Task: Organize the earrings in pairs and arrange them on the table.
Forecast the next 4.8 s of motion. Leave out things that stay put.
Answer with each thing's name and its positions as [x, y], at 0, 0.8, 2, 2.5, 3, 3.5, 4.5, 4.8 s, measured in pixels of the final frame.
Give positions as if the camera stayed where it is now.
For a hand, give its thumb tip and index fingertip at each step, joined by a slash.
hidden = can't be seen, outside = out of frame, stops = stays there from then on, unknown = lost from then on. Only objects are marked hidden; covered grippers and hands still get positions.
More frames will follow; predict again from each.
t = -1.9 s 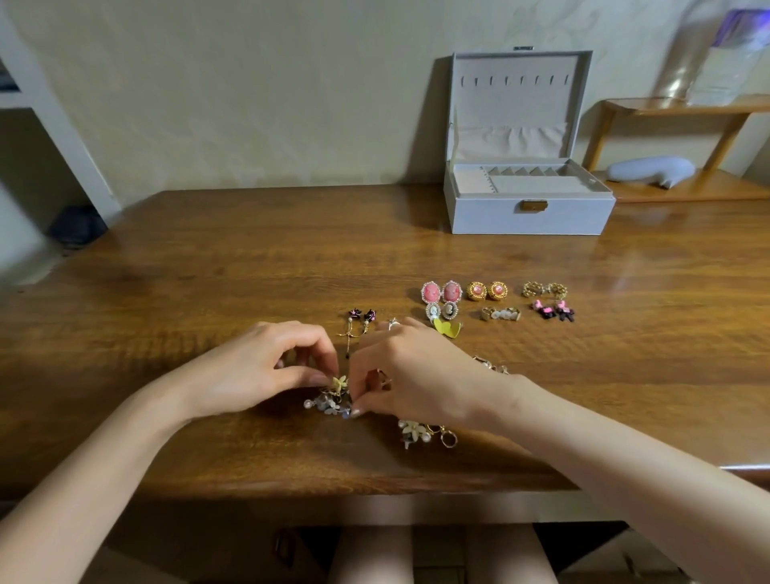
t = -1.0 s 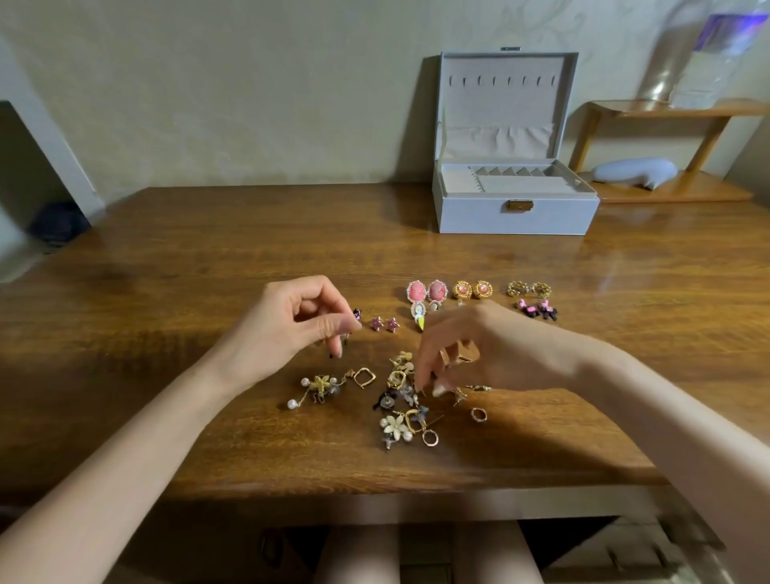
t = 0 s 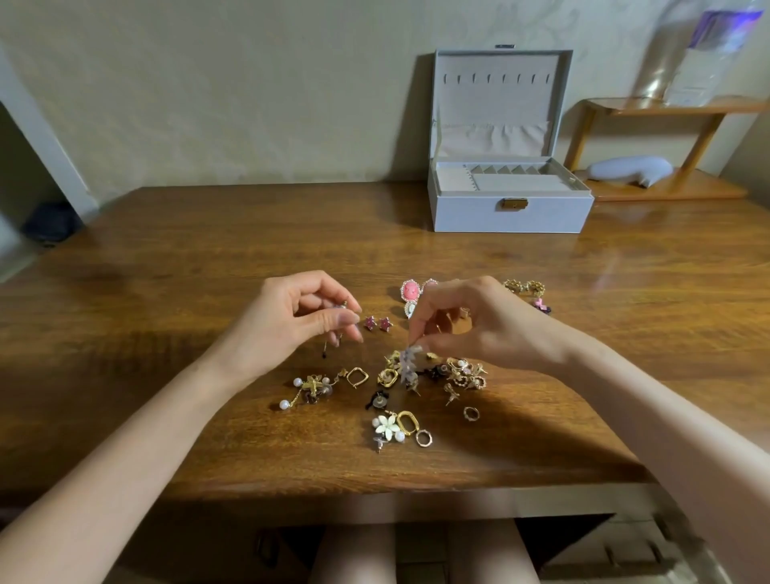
blue butterfly drop earring: [340, 309] [347, 285] [260, 294] [258, 315] [275, 346] [283, 329] [283, 342] [283, 347]
blue butterfly drop earring: [409, 365] [373, 295] [310, 298] [287, 328] [295, 339] [300, 325] [299, 341] [299, 341]
left hand: [359, 317]/[363, 306] [368, 294]/[367, 283] [275, 296]/[279, 290] [272, 310]/[272, 282] [289, 328]/[289, 322] [296, 314]/[295, 305] [325, 376]/[314, 377] [324, 384]/[311, 380]
right hand: [412, 349]/[409, 342] [377, 320]/[379, 302] [318, 283]/[314, 274] [294, 313]/[287, 304] [301, 324]/[294, 319] [305, 310]/[295, 307] [408, 324]/[399, 321] [401, 353]/[387, 352]

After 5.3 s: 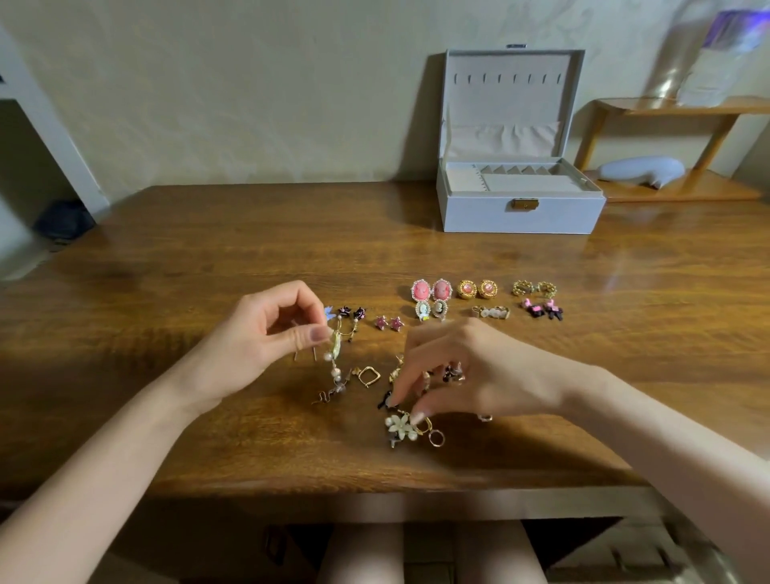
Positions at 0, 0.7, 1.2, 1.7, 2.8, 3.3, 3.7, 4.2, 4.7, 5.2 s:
white flower earring with pearl drops: [334, 343] [343, 322] [344, 319] [339, 323] [352, 339] [351, 311] [354, 310] [350, 292] [346, 278] [345, 273]
white flower earring with pearl drops: [402, 425] [403, 416] [389, 414] [385, 421] [388, 342] [366, 311] [366, 296] [363, 305] [357, 298] [348, 294]
black bow earring with round charm: [386, 400] [386, 400] [386, 400] hidden [400, 352] [388, 314] [384, 309] [378, 304] [382, 321] [380, 369]
left hand: [343, 329]/[329, 333] [332, 312]/[326, 310] [333, 309]/[329, 306] [335, 306]/[332, 306] [343, 316]/[357, 314] [369, 314]/[369, 290] [360, 299]/[360, 296] [349, 288]/[352, 296] [343, 273]/[347, 287] [340, 267]/[345, 282]
right hand: [403, 415]/[389, 399] [389, 435]/[383, 424] [389, 406]/[374, 390] [383, 422]/[379, 406] [386, 336]/[383, 325] [359, 302]/[355, 292] [369, 309]/[357, 276] [380, 320]/[377, 300] [379, 317]/[384, 317] [342, 304]/[361, 279]

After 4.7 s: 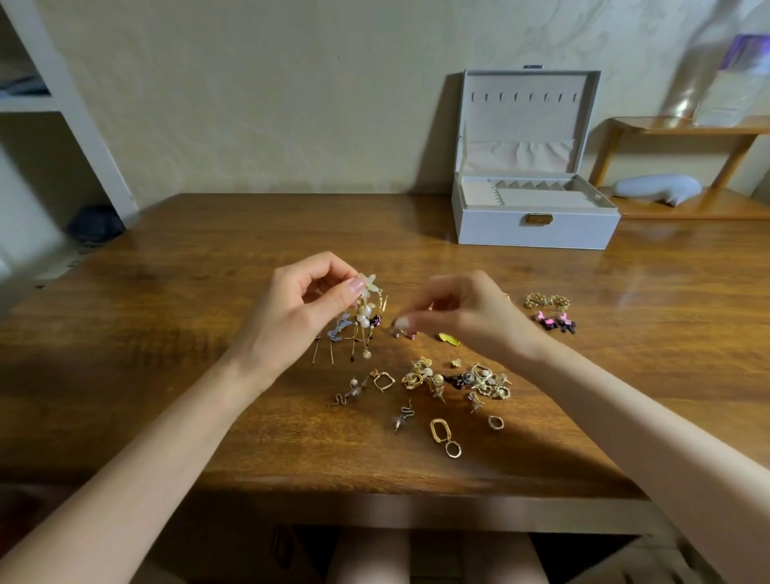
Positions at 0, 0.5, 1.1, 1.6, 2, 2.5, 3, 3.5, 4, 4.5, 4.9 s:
white flower earring with pearl drops: [367, 285] [366, 280] [285, 320] [234, 338] [251, 364] [270, 338] [271, 332] stops
white flower earring with pearl drops: [377, 305] [369, 301] [327, 303] [276, 362] [270, 365] [281, 339] [285, 333] stops
black bow earring with round charm: [398, 328] [393, 380] stops
silver squiggle earring with pearl: [346, 394] [346, 394] [346, 394] [346, 394] [346, 394] [346, 394] [346, 394] [343, 396] [363, 418] stops
left hand: [365, 281]/[367, 294] [362, 275]/[366, 289] [275, 302]/[290, 270] [228, 305]/[237, 306] [252, 333]/[260, 333] [271, 309]/[278, 310] [270, 296]/[281, 292] [365, 386]/[360, 361] [374, 368]/[385, 360] [390, 381]/[411, 367] [400, 398]/[392, 383]
right hand: [396, 324]/[401, 324] [363, 310]/[381, 287] [346, 286]/[325, 274] [286, 339]/[274, 335] [274, 347]/[266, 342] [295, 313]/[281, 316] [301, 295]/[287, 292] [396, 332]/[378, 335] [442, 343]/[409, 352] [483, 340]/[455, 346] [474, 360]/[449, 367]

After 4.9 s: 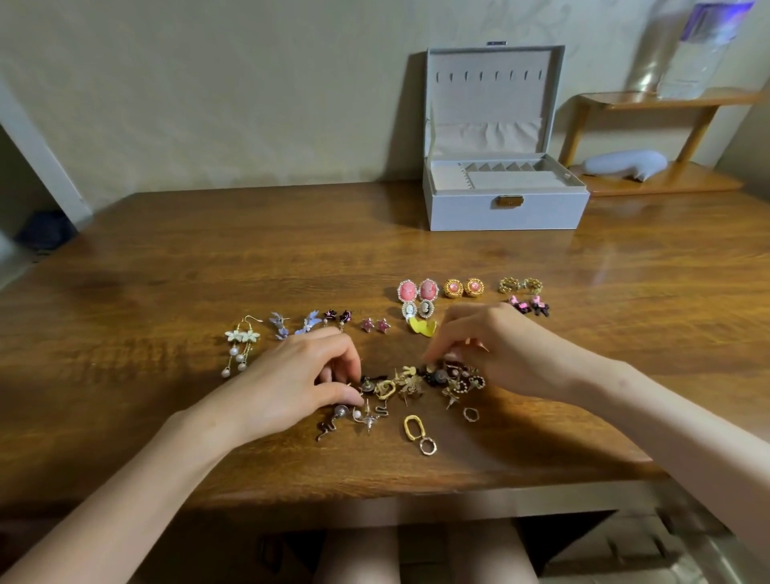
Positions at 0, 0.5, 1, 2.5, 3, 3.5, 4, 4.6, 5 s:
thin square gold hoop earring: [355, 388] [343, 381] [343, 361] hidden [358, 355] hidden hidden hidden hidden
left hand: [372, 397]/[362, 382] [359, 392]/[345, 378] [339, 362]/[354, 362] [363, 349]/[362, 342] [368, 346]/[364, 338] [387, 350]/[385, 347] [411, 386]/[407, 386] [422, 373]/[419, 376] [415, 376]/[411, 375]
right hand: [448, 351]/[422, 360] [403, 449]/[388, 416] [396, 388]/[385, 378] [450, 371]/[441, 360] [440, 379]/[443, 364] [446, 382]/[439, 379] [444, 389]/[442, 370] [436, 386]/[438, 365] [436, 385]/[440, 369]

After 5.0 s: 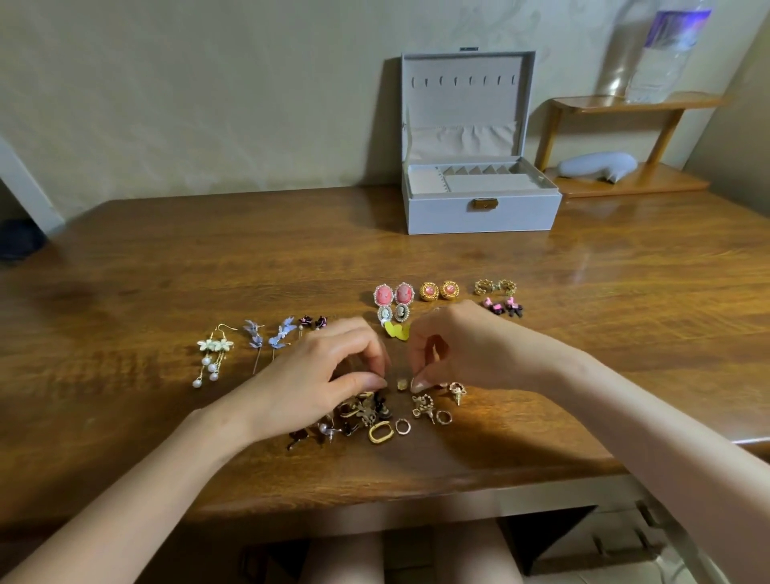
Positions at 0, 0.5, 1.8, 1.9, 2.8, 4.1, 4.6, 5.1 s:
thin square gold hoop earring: [414, 383] [471, 336] hidden hidden [464, 335] stops
thick oval gold hoop earring: [381, 432] [381, 432] [381, 432] [381, 432] [371, 422] [411, 361] [494, 309] [534, 326]
thick oval gold hoop earring: [349, 409] [349, 409] [349, 409] [349, 409] [343, 402] [360, 340] [410, 328] [498, 339]
left hand: [387, 380]/[383, 379] [442, 321]/[448, 318] [413, 353]/[408, 348] [407, 379]/[398, 368] [358, 423]/[351, 396] [360, 340]/[369, 332] [405, 325]/[424, 312] [495, 328]/[500, 325]
right hand: [410, 388]/[413, 372] [471, 334]/[472, 329] [440, 397]/[432, 376] [424, 420]/[411, 399] [379, 419]/[380, 417] [419, 371]/[425, 371] [489, 329]/[511, 324] [535, 328]/[531, 324]

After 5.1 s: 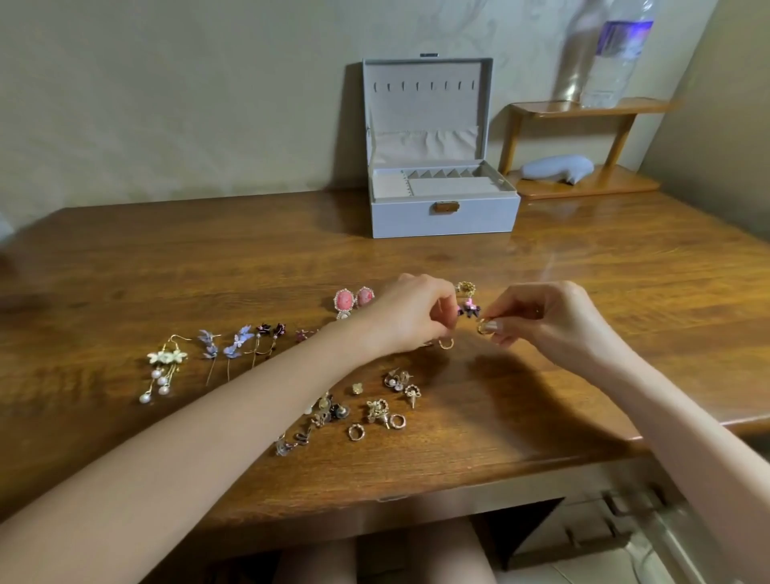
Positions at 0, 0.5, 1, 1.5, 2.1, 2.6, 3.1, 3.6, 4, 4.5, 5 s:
thick oval gold hoop earring: [486, 326] [473, 342] [470, 334] hidden hidden hidden hidden hidden hidden hidden hidden
small pearl earring: [392, 380] [392, 380] [392, 380] [392, 380] [403, 374] [407, 376] [410, 371] [404, 366] [409, 362] [412, 361] [398, 357]
left hand: [452, 330]/[456, 326] [458, 337]/[461, 311] [458, 332]/[463, 314] [389, 350]/[396, 344] [359, 355]/[367, 358] [356, 358]/[364, 359] [352, 359]/[357, 362] [372, 401]/[370, 387] [386, 422]/[376, 411] [349, 373]/[335, 371] [316, 355]/[319, 346]
right hand: [490, 328]/[485, 324] [483, 331]/[463, 318] [470, 344]/[469, 325] [419, 368]/[414, 357] [405, 374]/[411, 367] [419, 358]/[414, 353] [411, 361]/[415, 359] [405, 363]/[410, 356] [412, 360]/[399, 348] [416, 353]/[400, 348] [401, 357]/[392, 345]

